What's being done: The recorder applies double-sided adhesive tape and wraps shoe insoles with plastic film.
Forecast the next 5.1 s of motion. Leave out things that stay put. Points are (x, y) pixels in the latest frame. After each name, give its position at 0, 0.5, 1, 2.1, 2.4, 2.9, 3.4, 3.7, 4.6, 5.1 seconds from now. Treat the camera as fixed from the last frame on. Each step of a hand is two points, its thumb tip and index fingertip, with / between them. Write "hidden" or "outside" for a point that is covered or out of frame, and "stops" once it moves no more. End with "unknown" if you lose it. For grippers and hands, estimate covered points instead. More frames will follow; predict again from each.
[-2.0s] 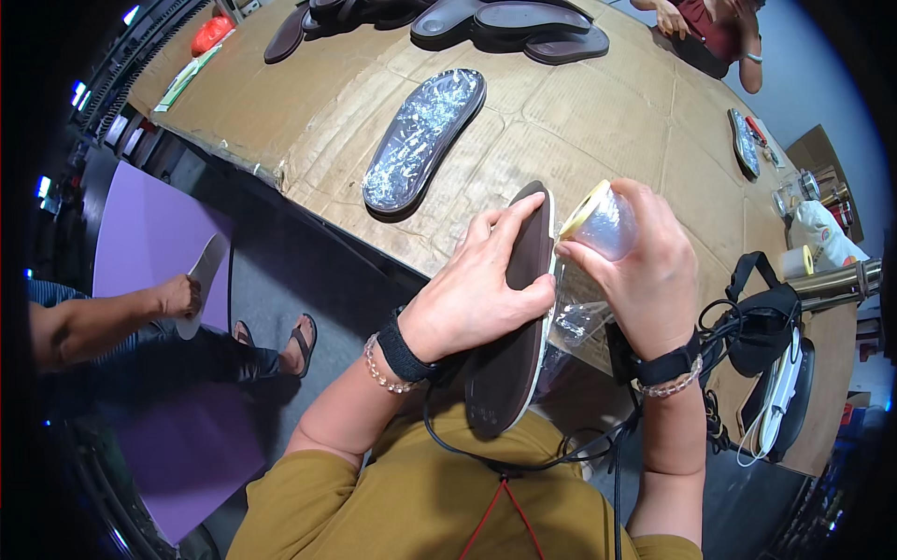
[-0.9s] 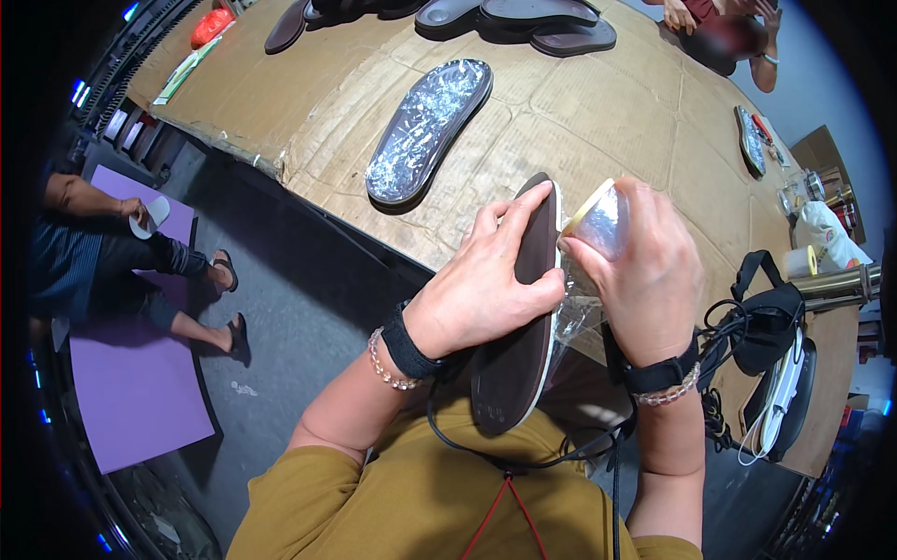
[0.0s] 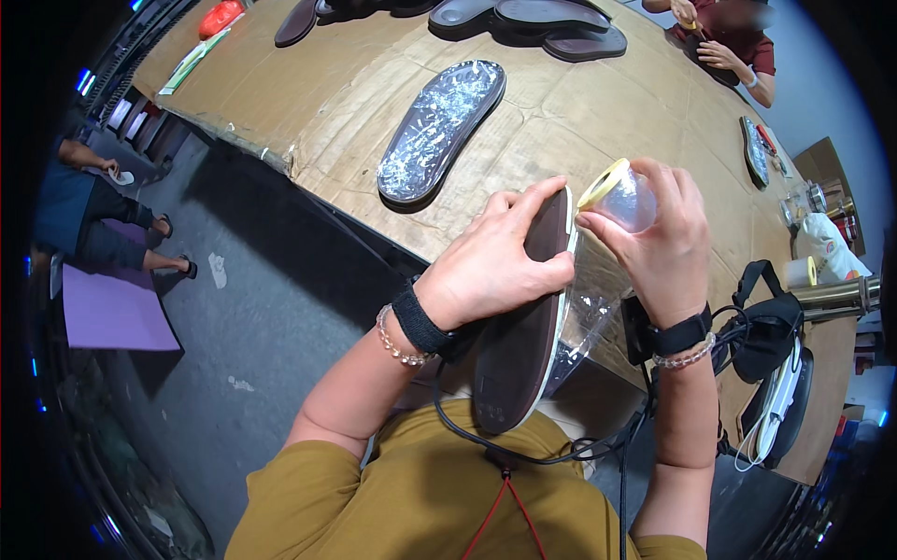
dark brown insole with clear film: (526, 311) (525, 312) (526, 313) (523, 305) (525, 313) (534, 327) (530, 330) (527, 332) stops
plastic film roll with yellow tape edge: (619, 197) (612, 197) (613, 198) (603, 200) (613, 225) (640, 238) (630, 232) (629, 233) (620, 230) (622, 240)
left hand: (563, 260)/(555, 181) (564, 261)/(553, 181) (563, 261)/(553, 181) (551, 227)/(548, 170) (550, 271)/(563, 178) (558, 289)/(579, 188) (553, 284)/(573, 185) (554, 292)/(567, 190) (556, 291)/(563, 192) (561, 271)/(572, 209)
right hand: (592, 218)/(633, 167) (591, 220)/(626, 168) (593, 218)/(627, 168) (580, 217)/(617, 173) (585, 248)/(625, 176) (608, 255)/(663, 191) (602, 250)/(652, 187) (602, 250)/(651, 188) (596, 247)/(640, 192) (589, 262)/(640, 196)

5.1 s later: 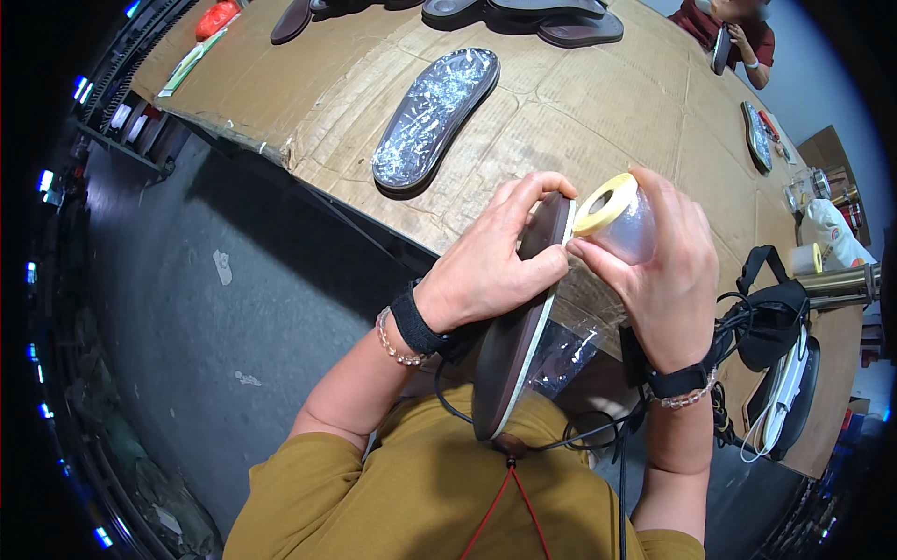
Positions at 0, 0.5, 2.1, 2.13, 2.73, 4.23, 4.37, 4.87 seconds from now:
dark brown insole with clear film: (523, 319) (524, 326) (573, 342) (570, 338) (536, 313) (596, 264) (602, 280) (613, 281)
plastic film roll with yellow tape edge: (617, 220) (624, 235) (663, 218) (668, 212) (730, 249) stops
left hand: (556, 253)/(567, 191) (570, 263)/(571, 205) (574, 371)/(608, 282) (574, 373)/(605, 279) (562, 236)/(551, 173) (538, 255)/(507, 194) (535, 289)/(522, 222) (558, 293)/(573, 256)
right hand: (584, 243)/(634, 175) (588, 266)/(641, 190) (672, 170)/(677, 182) (685, 168)/(682, 181) (745, 208)/(764, 229) (634, 302)/(659, 240) (645, 305)/(665, 254) (656, 247)/(649, 226)

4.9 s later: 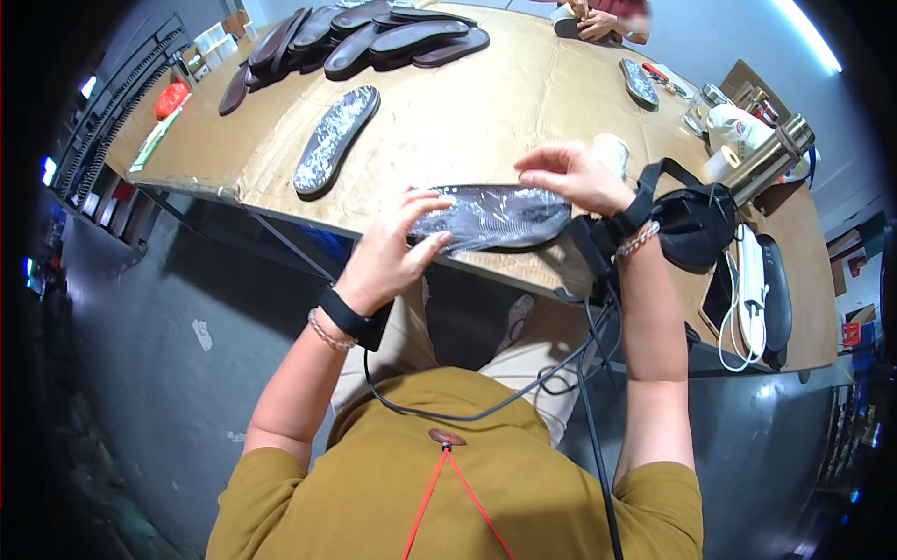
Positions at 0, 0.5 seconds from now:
right hand: (523, 181)/(517, 171) (531, 212)/(541, 204)

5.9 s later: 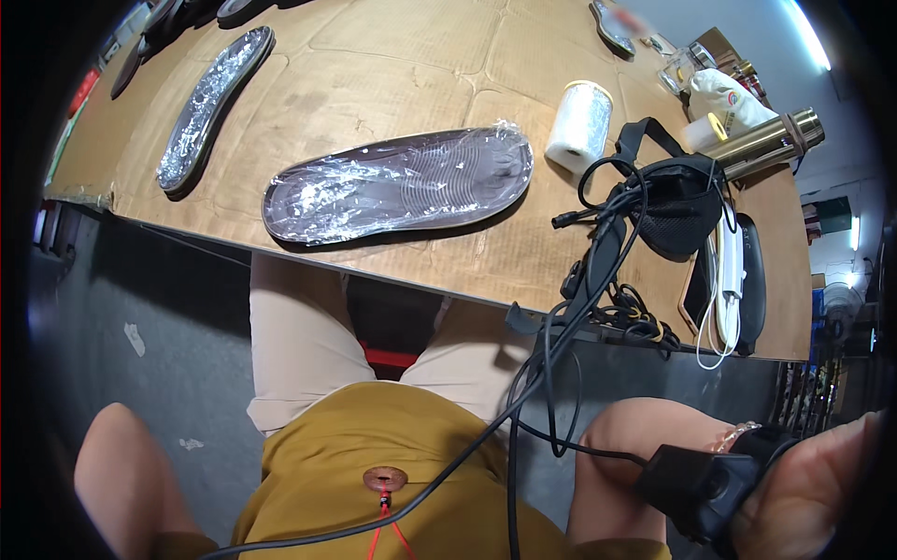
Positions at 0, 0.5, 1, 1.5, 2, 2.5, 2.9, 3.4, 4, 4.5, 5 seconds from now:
dark brown insole with clear film: (399, 186) (399, 186) (399, 186) (399, 186) (398, 197) (411, 173) (402, 166) (406, 166) (398, 180) (400, 191) (407, 188)

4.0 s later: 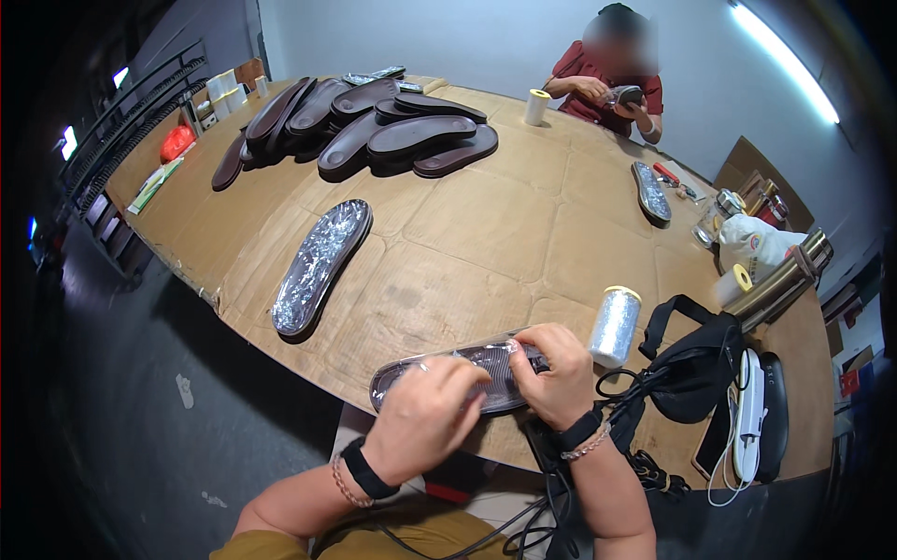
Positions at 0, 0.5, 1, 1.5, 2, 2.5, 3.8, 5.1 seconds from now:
left hand: (475, 398)/(480, 372) (477, 427)/(493, 388) (407, 386)/(425, 357) (405, 394)/(407, 339) (408, 398)/(404, 341) (407, 397)/(403, 337) (418, 413)/(403, 342) outside
right hand: (514, 345)/(521, 341) (532, 336)/(535, 336) (535, 336)/(544, 318) (464, 370)/(470, 364) (447, 372)/(456, 372) (455, 351)/(462, 349) (438, 375)/(443, 335) (466, 348)/(468, 326)

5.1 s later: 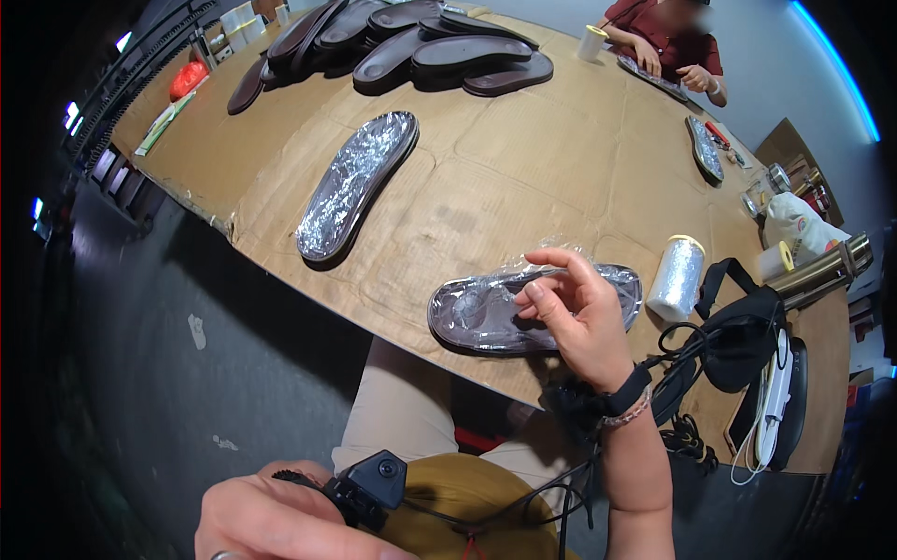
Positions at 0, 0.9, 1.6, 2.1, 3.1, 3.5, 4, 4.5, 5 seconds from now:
dark brown insole with clear film: (533, 309) (531, 312) (533, 313) (531, 314) (530, 313) (526, 324) (517, 327) stops
left hand: outside (473, 358)/(453, 279) (480, 358)/(458, 280) (478, 359)/(460, 280) (476, 357)/(460, 280) (468, 358)/(456, 280) stops
right hand: (528, 288)/(528, 263) (513, 343)/(525, 334) (497, 346)/(508, 334) (505, 320)/(511, 312) (499, 313)/(506, 307) (577, 327)/(553, 308) (576, 344)/(570, 338) (584, 332)/(581, 326) (539, 360)/(549, 339)

